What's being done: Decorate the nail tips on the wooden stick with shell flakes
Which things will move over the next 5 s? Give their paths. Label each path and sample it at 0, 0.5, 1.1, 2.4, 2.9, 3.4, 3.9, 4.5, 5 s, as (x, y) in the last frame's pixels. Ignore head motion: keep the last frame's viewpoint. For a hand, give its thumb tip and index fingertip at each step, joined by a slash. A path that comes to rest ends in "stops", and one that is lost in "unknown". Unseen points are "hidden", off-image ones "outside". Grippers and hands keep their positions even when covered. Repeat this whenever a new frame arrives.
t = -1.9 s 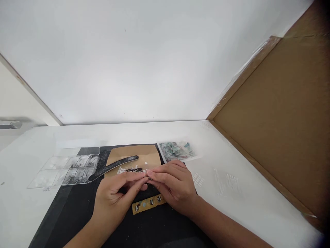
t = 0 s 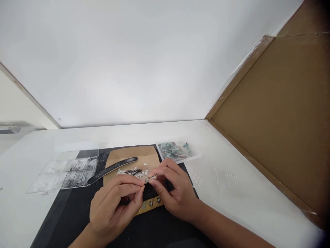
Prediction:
metal nail tip holder with nail tip: (152, 178) (155, 172) (159, 164) (157, 165) (150, 176) (149, 187) (146, 201) (143, 207) (143, 207)
left hand: (140, 189)/(141, 191) (136, 188)/(137, 180) (137, 187)/(134, 185) (128, 166)/(129, 163) (137, 179)/(140, 167) (143, 190)/(148, 188) (144, 202)/(146, 202) (142, 210)/(141, 212) (142, 209)/(143, 210)
right hand: (153, 178)/(149, 177) (156, 172)/(153, 172) (160, 164)/(156, 163) (159, 166)/(156, 165) (151, 180)/(147, 175) (148, 192)/(145, 187) (157, 213)/(152, 186) (163, 216)/(157, 187) (165, 214)/(157, 190)

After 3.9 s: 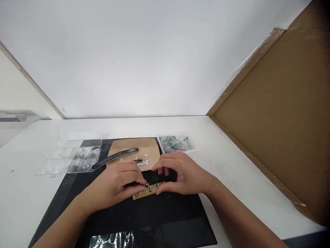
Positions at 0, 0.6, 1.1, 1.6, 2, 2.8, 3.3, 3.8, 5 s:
metal nail tip holder with nail tip: (146, 185) (143, 192) (143, 192) (143, 189) (143, 188) (143, 188) (143, 188) (143, 188) hidden
metal nail tip holder with nail tip: (164, 184) (164, 184) (164, 184) (164, 184) (164, 184) (164, 184) (164, 185) (165, 179) (155, 185)
left hand: (144, 186)/(146, 186) (142, 193)/(141, 195) (142, 193)/(143, 194) (143, 188)/(144, 191) (142, 187)/(145, 189) (143, 189)/(142, 187) (142, 190)/(142, 188) (142, 189)/(141, 188) (150, 184)/(155, 181)
right hand: (156, 195)/(152, 173) (162, 199)/(157, 174) (163, 198)/(156, 177) (164, 195)/(158, 180) (165, 194)/(158, 180) (163, 187)/(161, 188) (164, 195)/(163, 184) (169, 180)/(166, 179) (153, 192)/(153, 185)

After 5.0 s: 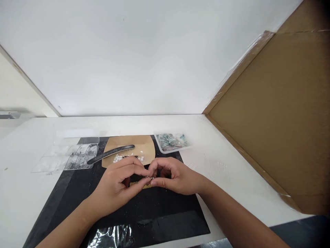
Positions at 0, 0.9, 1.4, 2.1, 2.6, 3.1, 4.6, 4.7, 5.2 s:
metal nail tip holder with nail tip: (152, 179) hidden hidden (152, 175) (151, 173) (148, 178) hidden hidden (144, 179)
left hand: (147, 178)/(152, 175) (148, 185)/(153, 183) (148, 179)/(153, 182) (146, 172)/(151, 176) (147, 179)/(153, 175) (146, 176)/(148, 184) (141, 175)/(144, 182) (140, 176)/(144, 183) (140, 183)/(142, 184)
right hand: (150, 185)/(150, 179) (153, 179)/(153, 181) (155, 175)/(154, 178) (159, 171)/(157, 175) (155, 171)/(152, 173) (155, 175)/(152, 178) (153, 172)/(151, 178) (153, 173)/(150, 178) (151, 176)/(150, 179)

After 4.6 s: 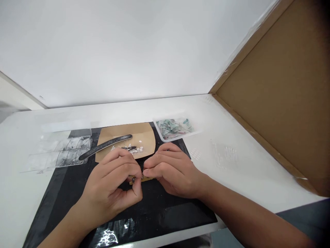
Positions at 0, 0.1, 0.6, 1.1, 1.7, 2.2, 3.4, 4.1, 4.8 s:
metal nail tip holder with nail tip: hidden hidden (141, 177) (147, 169) (146, 170) (144, 170) (148, 166) (146, 165) (145, 161)
left hand: (138, 172)/(141, 182) (137, 173)/(141, 183) (137, 180)/(139, 182) (141, 177)/(145, 170) (141, 171)/(147, 170) (140, 170)/(144, 174) (142, 171)/(145, 170) (144, 171)/(140, 171) (140, 168)/(143, 160)
right hand: (151, 168)/(149, 175) (151, 168)/(148, 176) (149, 172)/(148, 177) (154, 164)/(150, 169) (154, 164)/(150, 169) (153, 165)/(150, 171) (153, 164)/(151, 167) (152, 164)/(150, 166) (152, 162)/(150, 163)

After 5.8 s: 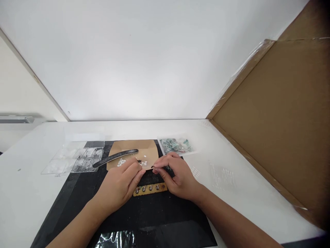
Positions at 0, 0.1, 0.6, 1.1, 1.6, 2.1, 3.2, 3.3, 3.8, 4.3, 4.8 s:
metal nail tip holder with nail tip: (153, 167) (153, 167) (153, 167) (153, 166) (160, 159) (165, 183) (165, 186) stops
left hand: (142, 170)/(139, 177) (142, 170)/(137, 181) (146, 174)/(150, 174) (143, 171)/(147, 170) (142, 171)/(144, 172) (129, 156)/(138, 144) (132, 156)/(138, 150) (132, 156)/(138, 147) (132, 158)/(137, 153) (131, 156)/(134, 155) (129, 156)/(131, 165)
right hand: (157, 168)/(157, 169) (158, 168)/(156, 169) (157, 168)/(156, 169) (157, 167)/(155, 168) (166, 159)/(157, 156) (168, 179)/(165, 181) (166, 186)/(166, 186) (166, 185)/(165, 186) (167, 191)/(166, 187) (167, 194)/(167, 185) (209, 136)/(198, 132)

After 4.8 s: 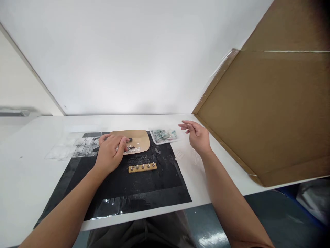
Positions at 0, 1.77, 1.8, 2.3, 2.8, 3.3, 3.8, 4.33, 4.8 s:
clear sheet of white adhesive tabs: (179, 156) (177, 164) (177, 163) (179, 184) (171, 191) (135, 153) (137, 157) stops
left hand: (125, 139)/(127, 148) (115, 140)/(110, 137) (115, 140)/(111, 136) (119, 144)/(116, 142) (119, 144)/(113, 143) (134, 156)/(133, 143) (128, 149)/(135, 151) (131, 155)/(136, 154) (131, 153)/(135, 151)
right hand: (188, 123)/(181, 121) (178, 190)/(173, 169) (178, 191)/(172, 170) (194, 212)/(180, 205) (186, 211)/(176, 206) (140, 150)/(139, 149) (138, 159)/(138, 152) (141, 151)/(139, 150) (143, 150)/(140, 149)

